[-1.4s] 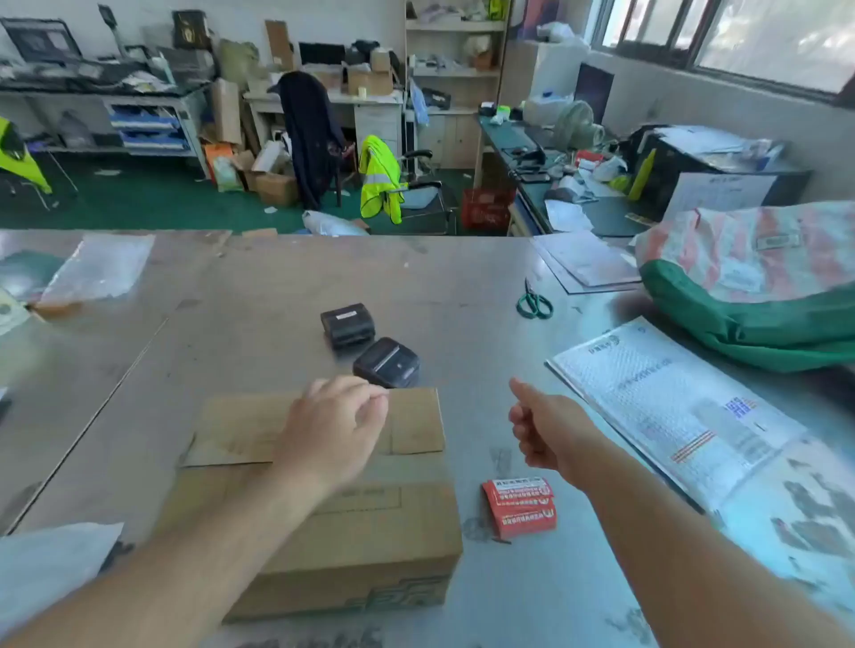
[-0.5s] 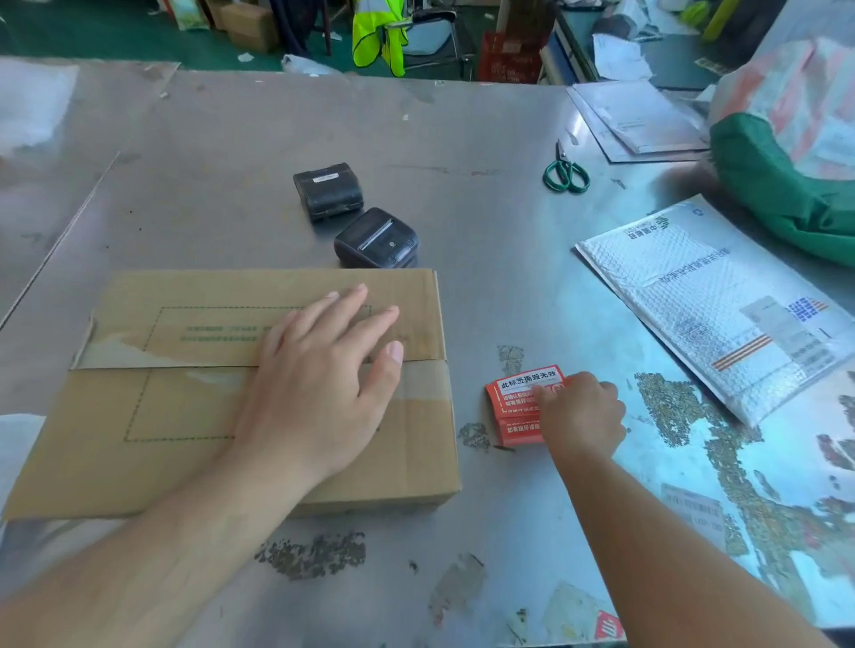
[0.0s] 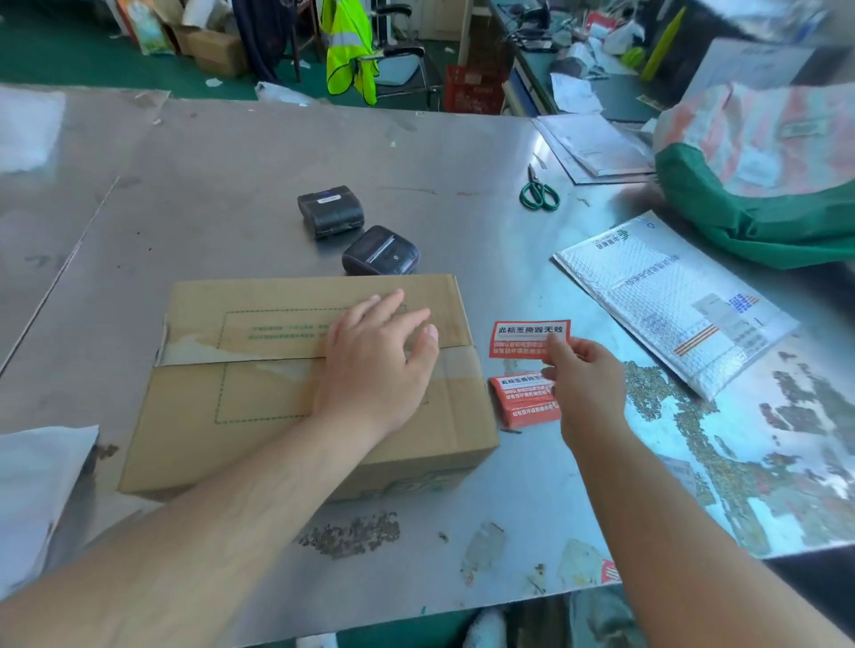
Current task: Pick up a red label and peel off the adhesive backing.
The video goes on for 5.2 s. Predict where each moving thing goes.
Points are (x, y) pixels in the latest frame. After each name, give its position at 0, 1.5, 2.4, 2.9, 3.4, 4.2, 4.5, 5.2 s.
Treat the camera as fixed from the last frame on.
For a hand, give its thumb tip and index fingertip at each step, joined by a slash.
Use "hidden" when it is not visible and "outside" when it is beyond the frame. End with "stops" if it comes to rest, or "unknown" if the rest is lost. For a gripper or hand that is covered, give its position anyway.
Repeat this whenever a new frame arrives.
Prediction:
red and white seal label: (529, 339) (374, 352) (190, 314) (217, 266) (275, 246) (292, 247) (296, 251) (285, 262)
left hand: (427, 328)/(430, 309) (325, 354)/(335, 362) (178, 287)/(245, 293) (187, 247)/(266, 274) (254, 230)/(298, 256) (279, 231)/(297, 257) (286, 254)/(297, 261) (279, 264)/(283, 270)
right hand: (556, 333)/(551, 342) (400, 332)/(427, 328) (271, 324)/(227, 313) (286, 272)/(238, 274) (326, 257)/(280, 249) (325, 253)/(292, 254) (330, 249)/(298, 254) (325, 254)/(288, 267)

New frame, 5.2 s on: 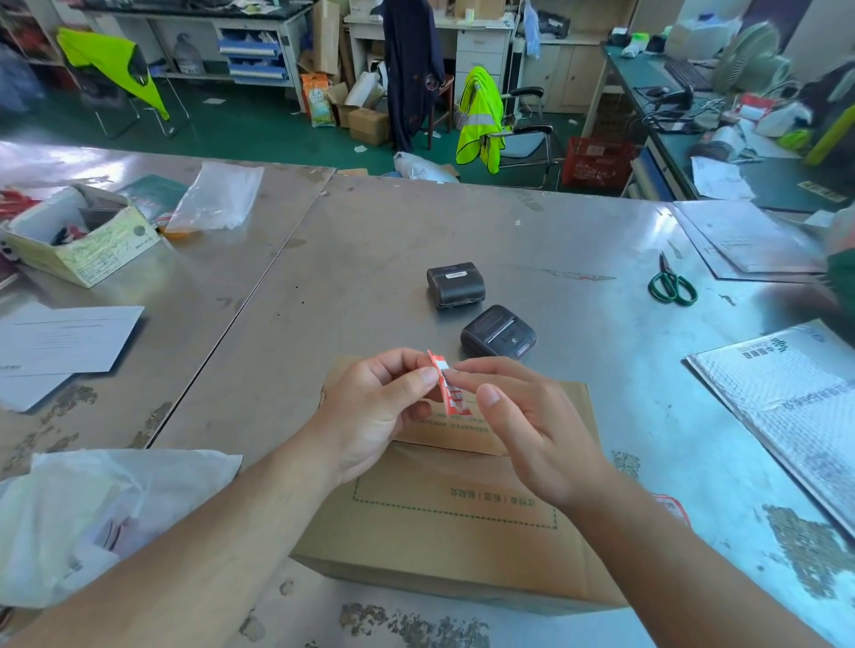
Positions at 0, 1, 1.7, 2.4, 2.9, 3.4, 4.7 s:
red and white seal label: (448, 383) (459, 374) (477, 377) (498, 385) (517, 386) (515, 407) (531, 381)
white red-edged backing paper: hidden hidden hidden hidden (484, 381) (473, 400) (391, 366)
left hand: (435, 376)/(437, 380) (458, 362)/(454, 372) (478, 362)/(477, 386) (509, 384)/(490, 410) (472, 376)/(482, 373) (448, 348)/(479, 377) (438, 352)/(448, 340)
right hand: (484, 380)/(442, 378) (509, 343)/(441, 363) (525, 352)/(464, 358) (506, 360)/(482, 389) (538, 365)/(504, 376) (540, 374)/(524, 397) (555, 366)/(558, 383)

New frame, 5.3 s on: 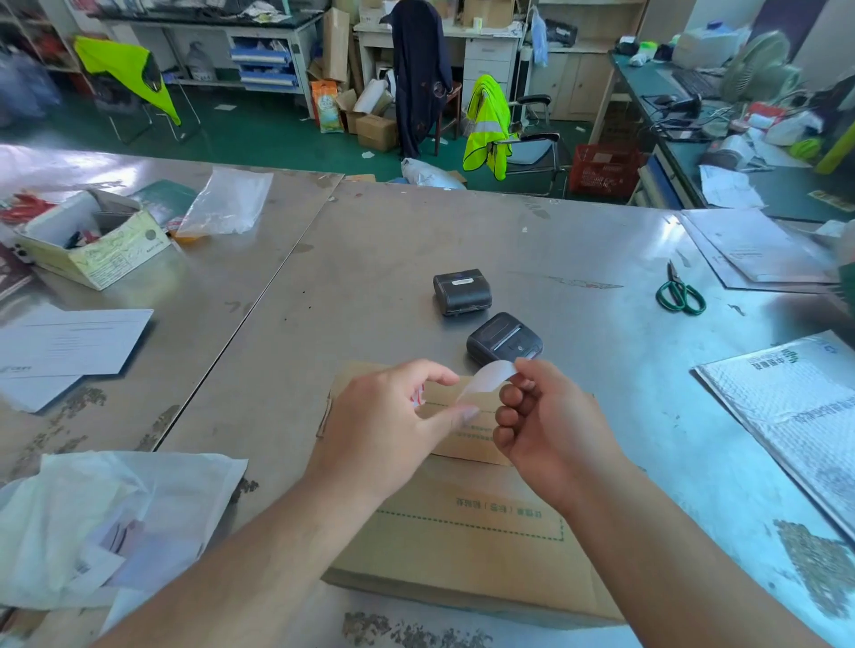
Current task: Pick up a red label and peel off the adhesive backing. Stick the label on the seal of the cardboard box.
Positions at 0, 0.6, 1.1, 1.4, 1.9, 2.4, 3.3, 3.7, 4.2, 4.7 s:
red and white seal label: (488, 378) (416, 343) (402, 348) (420, 352) (389, 415) (360, 424) (362, 435) stops
white red-edged backing paper: (418, 394) (350, 388) (337, 401) (302, 411) (289, 413) (278, 419) (288, 428) (287, 437) hidden hidden
left hand: (476, 408)/(458, 386) (404, 354)/(385, 373) (391, 364)/(394, 371) (350, 389)/(353, 377) (343, 391)/(337, 430) (327, 408)/(303, 437) (334, 419)/(306, 443) (332, 418)/(320, 444) (327, 399)/(327, 435) (329, 420)/(343, 439)
right hand: (509, 367)/(520, 386) (458, 379)/(457, 399) (440, 366)/(438, 391) (461, 371)/(461, 399) (431, 414)/(442, 444) (391, 413)/(409, 438) (390, 428)/(416, 444) (382, 443)/(420, 441) (391, 425)/(424, 431) (385, 440)/(423, 436)

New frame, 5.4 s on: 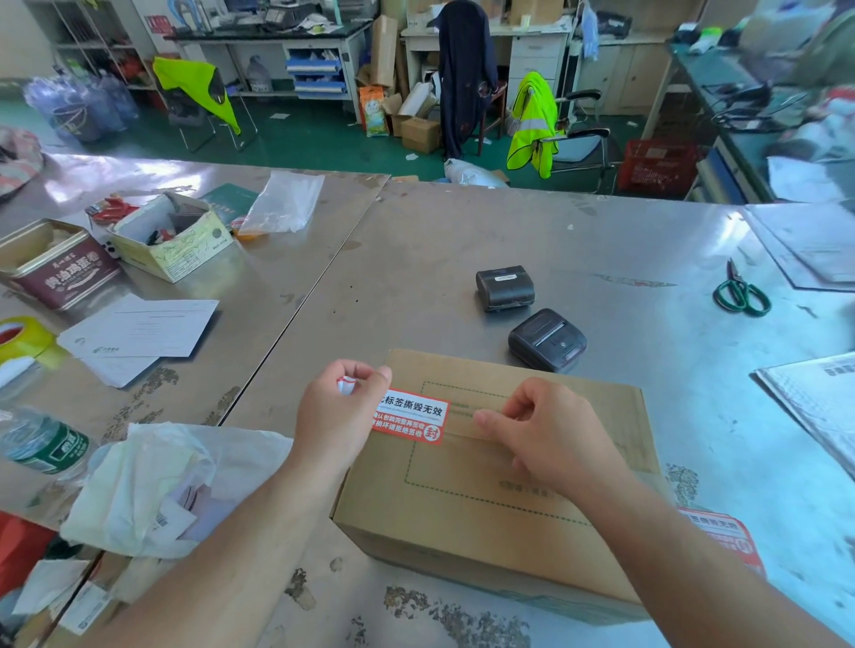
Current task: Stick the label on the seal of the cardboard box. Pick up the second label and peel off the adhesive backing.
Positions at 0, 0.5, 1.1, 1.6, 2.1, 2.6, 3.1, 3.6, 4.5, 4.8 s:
red and white seal label: hidden hidden (707, 528) (707, 528) (710, 525) (726, 529) (764, 415) (615, 410) (588, 419) (578, 429)
white red-edged backing paper: (347, 386) (436, 394) (566, 432) (573, 451) (573, 450) (569, 448) (527, 402) (497, 396) (487, 407) (489, 411)
left hand: (384, 367)/(378, 381) (478, 383)/(461, 396) (610, 431)/(574, 442) (610, 452)/(576, 460) (607, 449)/(574, 457) (604, 447)/(574, 460) (588, 393)/(565, 398) (554, 390)/(540, 397) (547, 396)/(534, 409) (535, 398)/(536, 418)
right hand: (477, 411)/(509, 422) (548, 423)/(576, 446) (702, 453)/(718, 492) (722, 505)/(735, 537) (700, 525)/(743, 546) (743, 529)/(752, 533) (767, 412)/(776, 417) (621, 402)/(639, 410) (594, 413)/(610, 409) (607, 412)/(553, 418)

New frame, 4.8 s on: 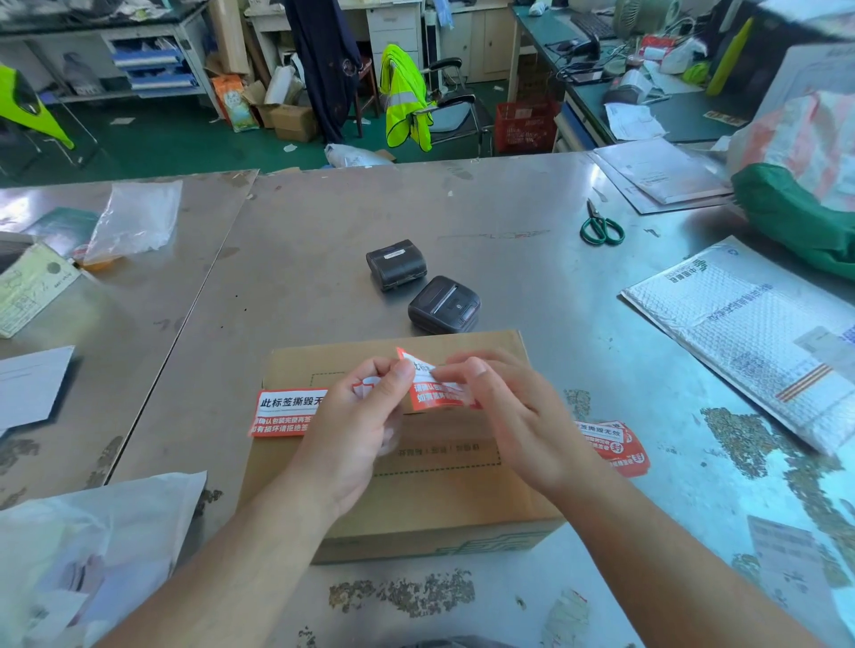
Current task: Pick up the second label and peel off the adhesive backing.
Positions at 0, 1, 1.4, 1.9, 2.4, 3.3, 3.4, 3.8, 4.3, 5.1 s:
red and white seal label: (433, 381) (418, 384) (430, 387) (424, 396) (426, 392) (435, 385) (432, 386) (431, 391) (428, 384) (439, 384)
white red-edged backing paper: (366, 386) (364, 392) (364, 395) (362, 398) (369, 392) (383, 390) (382, 390) (382, 387) (394, 396) (394, 395)
left hand: (407, 362)/(414, 381) (410, 378)/(417, 381) (412, 388)/(417, 394) (406, 396)/(403, 402) (419, 396)/(418, 397) (433, 389)/(444, 397) (433, 390)/(446, 401) (434, 391)/(456, 390) (441, 393)/(430, 418) (432, 397)/(432, 419)
right hand: (472, 358)/(432, 376) (467, 369)/(419, 383) (478, 364)/(428, 383) (466, 373)/(425, 390) (469, 368)/(445, 405) (477, 370)/(427, 380) (475, 370)/(426, 382) (472, 375)/(426, 385) (465, 344)/(427, 387) (464, 361)/(448, 386)

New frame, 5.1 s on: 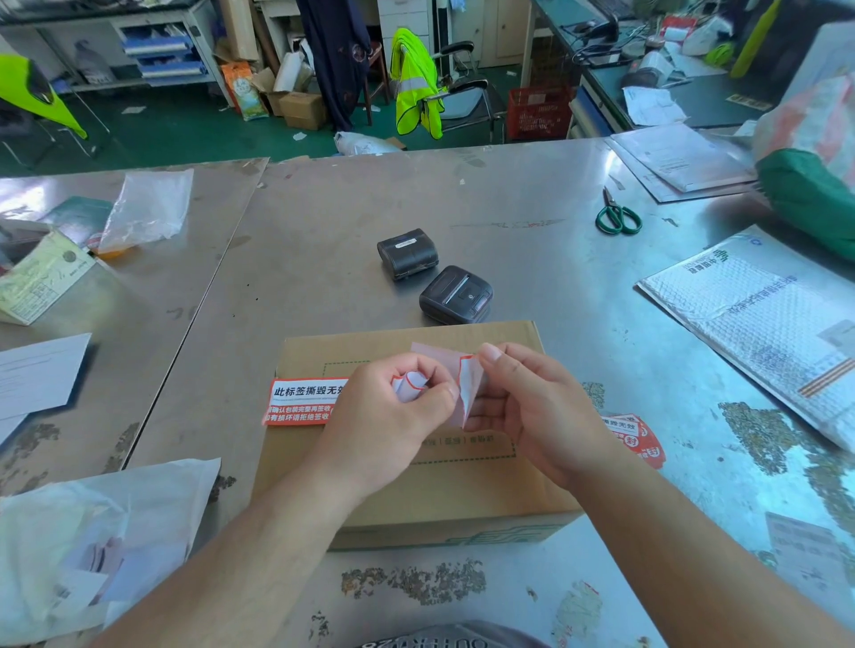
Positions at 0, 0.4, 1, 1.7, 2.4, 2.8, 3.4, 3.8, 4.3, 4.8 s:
red and white seal label: (457, 375) (454, 374) (456, 381) (470, 361) (447, 353) (464, 351) (466, 351) (464, 350) (462, 352) (441, 354)
white red-edged backing paper: hidden hidden hidden (409, 361) (347, 344) (328, 340) (351, 359) (337, 354) (338, 370) (355, 365)
left hand: (447, 388)/(447, 411) (464, 376)/(446, 401) (441, 346)/(457, 357) (378, 346)/(382, 357) (317, 310)/(335, 333) (342, 372)/(361, 318) (367, 363)/(376, 324) (359, 338)/(380, 343) (425, 367)/(404, 349) (416, 347)/(410, 361)
right hand: (481, 352)/(463, 378) (477, 351)/(462, 382) (477, 352)/(464, 381) (501, 342)/(478, 360) (500, 341)/(474, 353) (508, 335)/(477, 345) (504, 337)/(490, 349) (500, 334)/(482, 344) (494, 338)/(494, 351) (480, 329)/(471, 355)

